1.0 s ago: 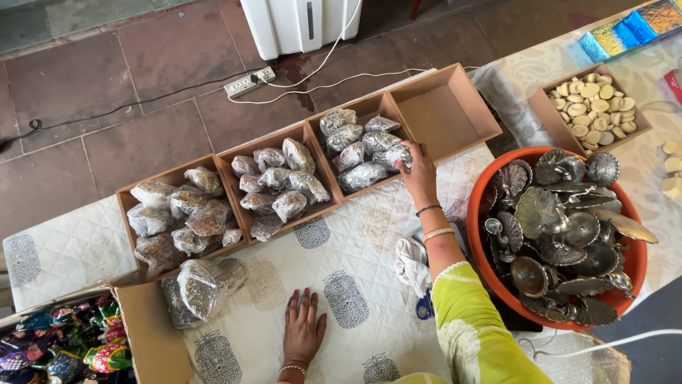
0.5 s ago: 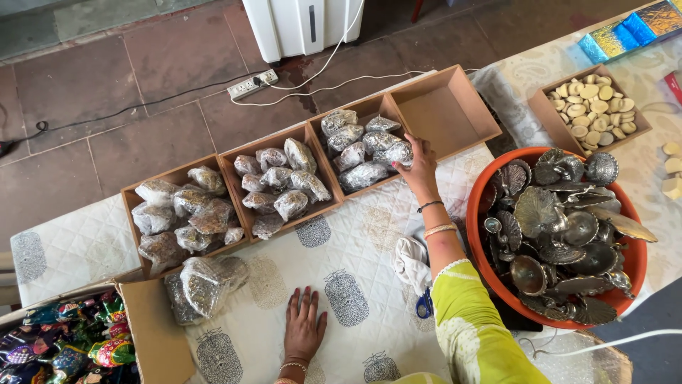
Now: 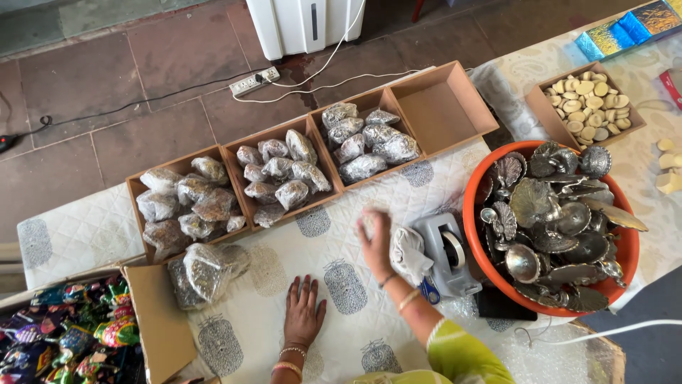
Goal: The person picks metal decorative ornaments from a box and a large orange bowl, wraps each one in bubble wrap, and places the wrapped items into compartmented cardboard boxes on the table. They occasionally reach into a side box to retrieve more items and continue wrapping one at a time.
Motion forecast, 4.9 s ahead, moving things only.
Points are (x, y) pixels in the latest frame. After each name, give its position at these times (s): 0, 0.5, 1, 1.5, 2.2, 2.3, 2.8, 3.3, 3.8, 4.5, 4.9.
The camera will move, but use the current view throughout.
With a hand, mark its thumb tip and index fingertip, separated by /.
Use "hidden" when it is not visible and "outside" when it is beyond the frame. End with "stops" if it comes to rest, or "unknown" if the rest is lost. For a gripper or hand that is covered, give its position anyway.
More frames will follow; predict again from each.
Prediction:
metal animal figurine: hidden hidden hidden hidden hidden hidden hidden outside (265, 346) (321, 310) (326, 310)
left hand: (324, 301)/(313, 280) (322, 299)/(312, 277) outside/(318, 371) outside outside outside outside outside (258, 348)/(253, 342) (315, 306)/(312, 307) (321, 314)/(308, 306)
right hand: (356, 222)/(364, 213) (369, 349)/(361, 337) (364, 339)/(359, 326) (363, 336)/(357, 325) (362, 335)/(356, 323) (361, 334)/(356, 323) (371, 334)/(367, 323) (374, 331)/(369, 319) (394, 339)/(386, 328) (477, 349)/(499, 333) (501, 350)/(511, 347)

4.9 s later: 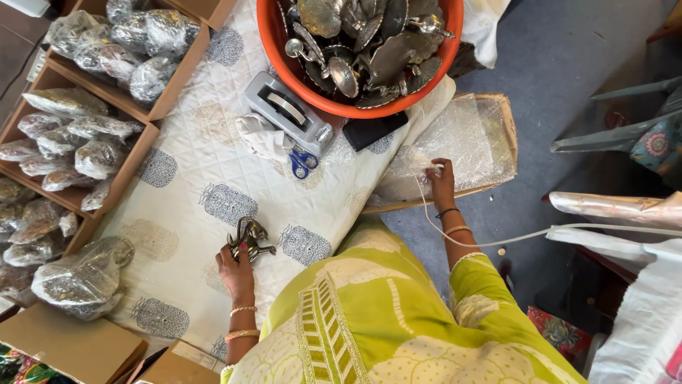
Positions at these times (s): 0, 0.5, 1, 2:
left hand: (244, 245)/(233, 246) (249, 245)/(223, 237) (270, 230)/(268, 224) (269, 245)/(271, 238)
right hand: (426, 170)/(434, 162) (375, 209)/(379, 198) (414, 180)/(414, 181) (362, 204)/(359, 200)

